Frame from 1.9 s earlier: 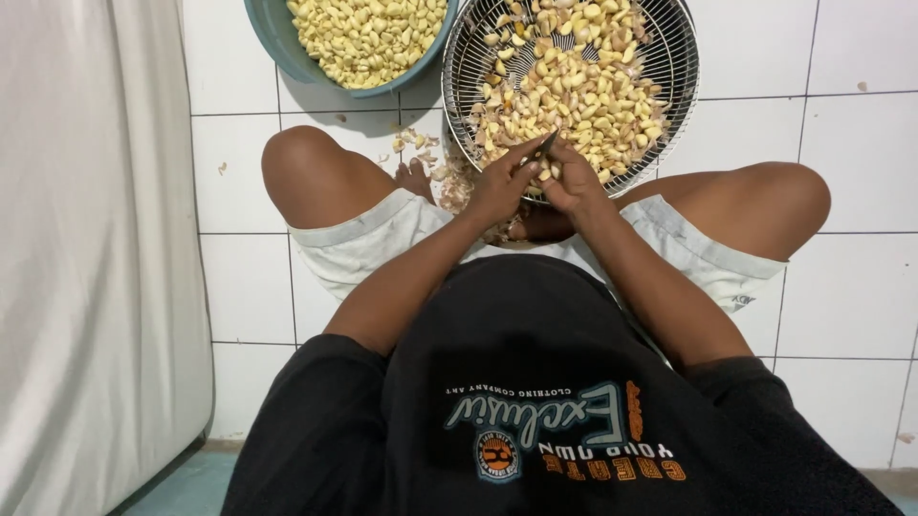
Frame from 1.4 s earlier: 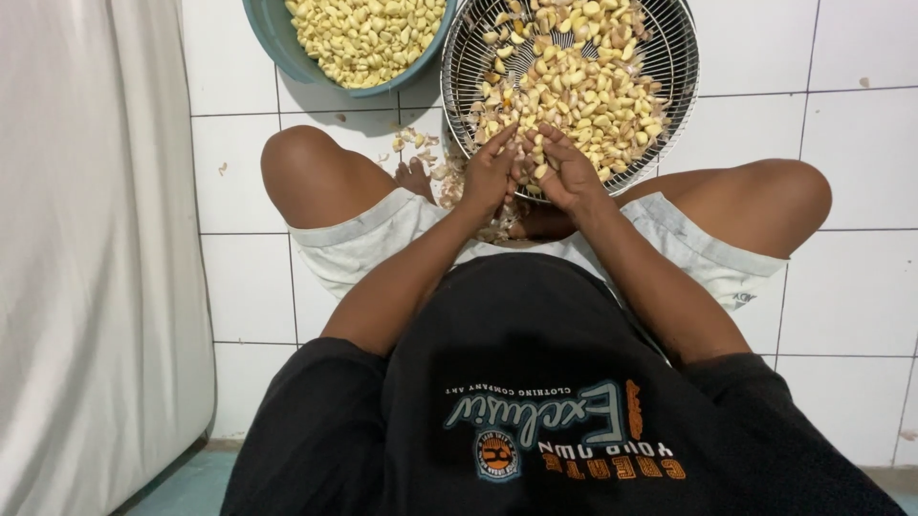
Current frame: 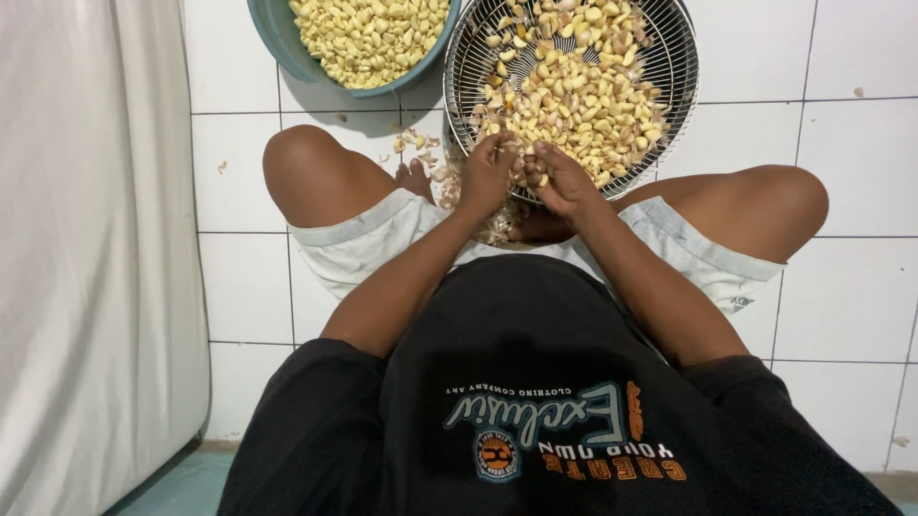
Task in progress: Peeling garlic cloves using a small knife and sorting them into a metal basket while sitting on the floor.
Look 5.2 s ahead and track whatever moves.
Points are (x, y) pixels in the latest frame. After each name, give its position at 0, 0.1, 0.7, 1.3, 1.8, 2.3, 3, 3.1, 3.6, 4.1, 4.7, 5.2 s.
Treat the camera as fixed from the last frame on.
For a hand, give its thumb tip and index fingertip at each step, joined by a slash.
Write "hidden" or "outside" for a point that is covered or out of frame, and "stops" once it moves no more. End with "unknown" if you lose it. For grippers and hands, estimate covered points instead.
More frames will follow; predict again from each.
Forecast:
small knife: (498, 149) (522, 155) (531, 166) (515, 155) (528, 166) (502, 144) (530, 158) (530, 154) (528, 150) (528, 150) (519, 154) (508, 137)
left hand: (510, 149)/(509, 136) (528, 159)/(522, 136) (532, 171)/(529, 137) (515, 157)/(523, 122) (529, 176)/(528, 156) (522, 152)/(523, 147) (533, 167)/(538, 138) (530, 164)/(536, 139) (527, 157)/(531, 136) (529, 158)/(531, 131) (514, 150)/(523, 134) (507, 142)/(509, 126)
right hand: (533, 144)/(533, 147) (536, 137)/(541, 147) (533, 142)/(529, 141) (552, 132)/(544, 132) (536, 142)/(527, 132) (538, 142)/(534, 144) (541, 145)/(544, 143) (539, 145)/(543, 143) (540, 147)/(537, 142) (532, 146)/(540, 142) (539, 141)/(542, 138) (537, 150)/(539, 126)

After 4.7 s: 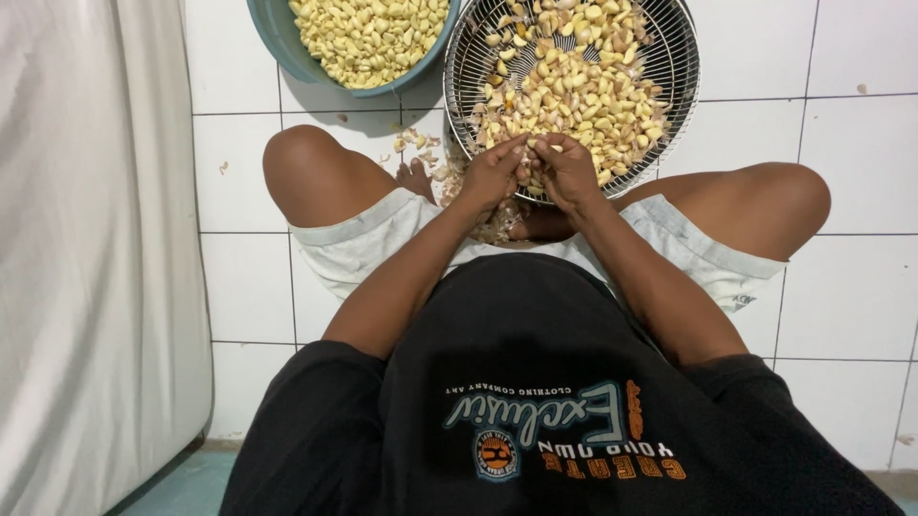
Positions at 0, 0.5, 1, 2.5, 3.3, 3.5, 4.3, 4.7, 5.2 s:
small knife: (519, 155) (508, 137) (493, 132) (517, 158) (516, 153) (520, 152) (524, 151) (518, 156) (511, 153)
left hand: (514, 151)/(523, 134) (506, 142)/(508, 127) (492, 145)/(491, 125) (528, 167)/(520, 162) (522, 159)/(525, 149) (519, 160)/(525, 145) (516, 155)/(522, 142) (514, 151)/(523, 137) (515, 153)/(512, 131)
right hand: (539, 142)/(542, 139) (537, 150)/(538, 127) (542, 148)/(544, 123) (582, 117)/(525, 116) (525, 151)/(533, 149) (527, 150)/(534, 146) (537, 139)/(537, 141) (536, 137)/(529, 133) (534, 150)/(534, 132)

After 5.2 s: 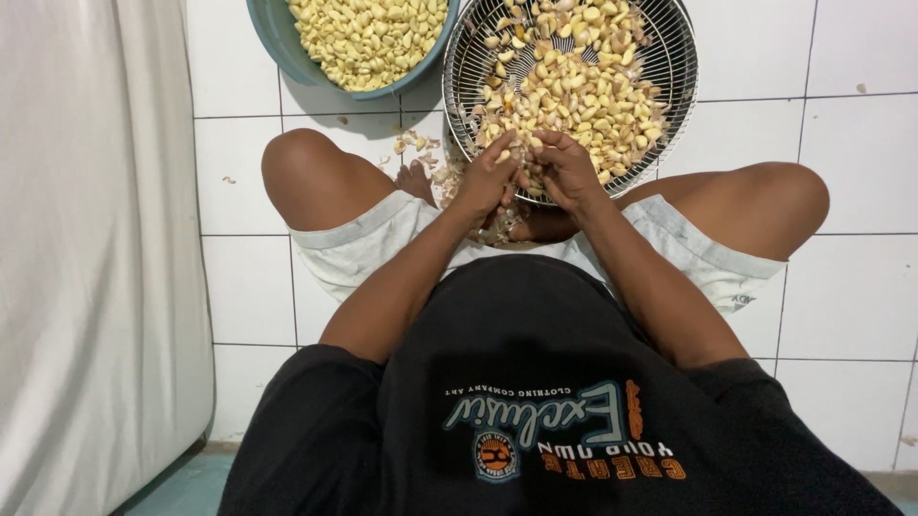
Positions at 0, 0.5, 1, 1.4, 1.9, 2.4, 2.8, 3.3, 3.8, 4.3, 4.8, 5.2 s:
small knife: (511, 155) (516, 159) (481, 153) (466, 164) (519, 168) (497, 148) (525, 163) (519, 159) (499, 148) (494, 149) (508, 160) (508, 158)
left hand: (515, 154)/(512, 132) (515, 156)/(523, 139) (469, 142)/(471, 132) (479, 164)/(471, 165) (538, 176)/(528, 173) (509, 158)/(514, 168) (535, 167)/(529, 142) (520, 165)/(522, 149) (499, 153)/(496, 147) (496, 157)/(492, 153) (516, 160)/(511, 144) (512, 161)/(512, 139)
right hand: (535, 151)/(534, 134) (533, 139)/(528, 139) (547, 142)/(536, 126) (569, 131)/(537, 116) (550, 136)/(517, 131) (520, 157)/(516, 143) (517, 160)/(520, 144) (519, 156)/(524, 147) (522, 147)/(516, 134) (541, 140)/(532, 132) (535, 139)/(525, 132) (531, 147)/(527, 131)

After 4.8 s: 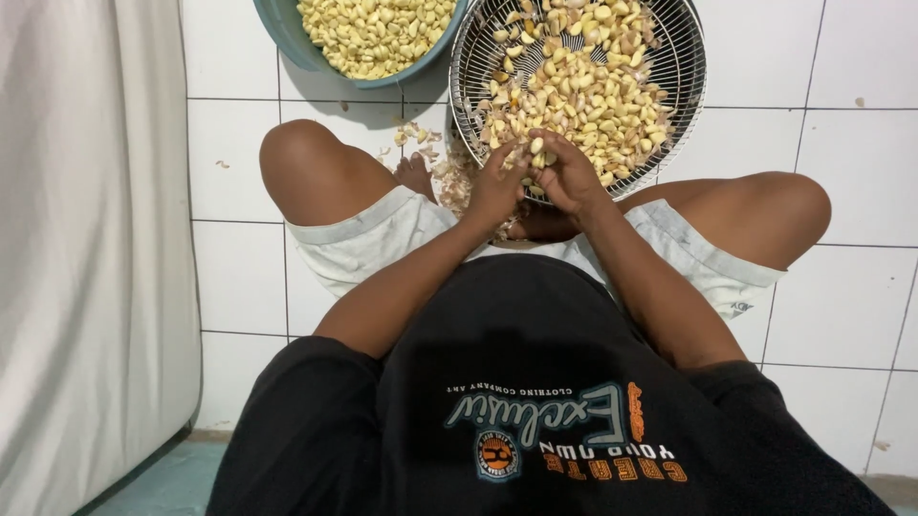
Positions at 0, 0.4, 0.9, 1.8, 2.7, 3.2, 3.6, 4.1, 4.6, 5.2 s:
small knife: (514, 158) (514, 156) (510, 150) (481, 185) (529, 129) (608, 93) (590, 98) (529, 122) (564, 65) (608, 104)
handful of garlic cloves: (538, 152) (538, 150) (538, 149) hidden (596, 141) (628, 113) (588, 131) (573, 127) (589, 114) (612, 124)
left hand: (522, 159)/(517, 142) (518, 159)/(519, 136) (512, 159)/(514, 134) (495, 181)/(480, 164) (516, 152)/(522, 135) (591, 106)/(604, 60) (574, 108)/(596, 77) (545, 114)/(540, 123) (548, 79)/(557, 54) (589, 119)/(603, 85)
right hand: (541, 137)/(531, 130) (537, 145)/(533, 128) (541, 144)/(537, 132) (513, 44)/(514, 14) (585, 129)/(596, 109) (626, 102)/(629, 91) (592, 98)/(596, 99) (554, 121)/(559, 101) (594, 100)/(596, 92) (601, 97)/(613, 93)

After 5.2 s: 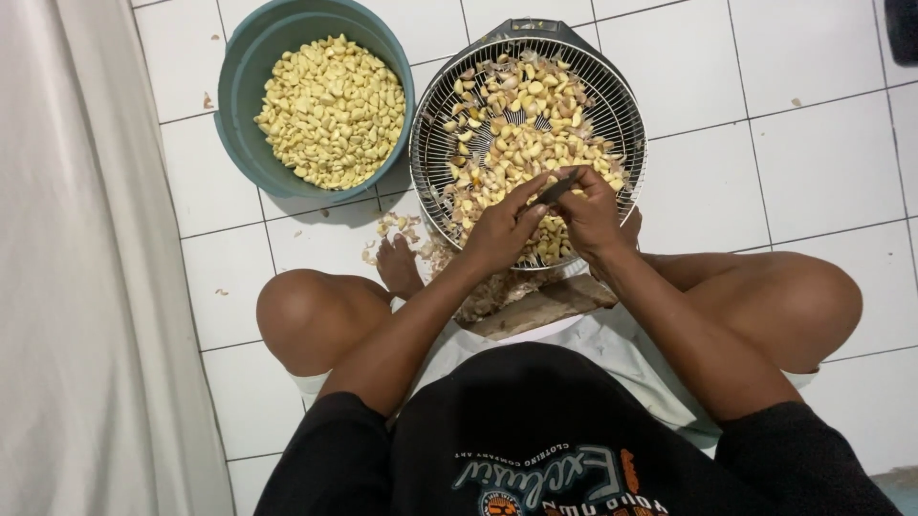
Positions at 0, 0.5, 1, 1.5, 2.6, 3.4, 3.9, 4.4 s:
small knife: (552, 192) (522, 177) (424, 172) (548, 193) (549, 207) (536, 189) (545, 205) (548, 195)
handful of garlic cloves: (564, 201) (544, 193) (552, 206) (556, 209) (562, 219) (552, 212) stops
left hand: (539, 208)/(544, 176) (514, 194)/(522, 171) (416, 159)/(425, 165) (535, 208)/(540, 176) (541, 221)/(547, 192) (526, 208)/(530, 180) (540, 220)/(535, 177) (535, 211)/(540, 182)
right hand: (547, 181)/(557, 174) (540, 192)/(544, 176) (550, 200)/(546, 182) (550, 193)/(550, 184) (558, 191)/(559, 187) (543, 194)/(536, 183) (554, 183)/(550, 182) (551, 190)/(548, 182)

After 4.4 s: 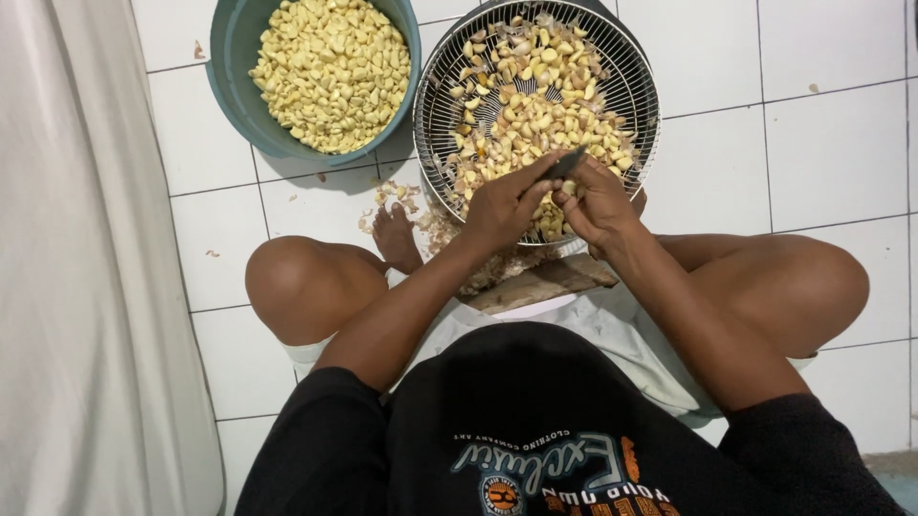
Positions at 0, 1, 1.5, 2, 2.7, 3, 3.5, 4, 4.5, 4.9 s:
small knife: (559, 168) (544, 165) (527, 133) (548, 175) (549, 176) (521, 163) (509, 154) (557, 198) (545, 182) (535, 161)
handful of garlic cloves: (567, 186) (553, 176) (565, 178) (572, 172) (554, 196) (550, 190) (546, 199) (553, 183) (554, 191) (550, 177)
left hand: (544, 184)/(552, 153) (535, 172)/(547, 153) (516, 155)/(502, 119) (557, 197)/(547, 166) (536, 192)/(549, 167) (539, 175)/(533, 179) (524, 163)/(529, 155) (545, 202)/(555, 183) (529, 195)/(538, 177) (524, 180)/(530, 162)
right hand: (560, 163)/(558, 155) (564, 160)/(566, 165) (564, 167)/(559, 138) (578, 158)/(558, 131) (570, 150)/(536, 142) (567, 159)/(540, 159) (537, 177)/(523, 170) (598, 142)/(542, 139) (586, 144)/(535, 142) (588, 145)/(537, 143)

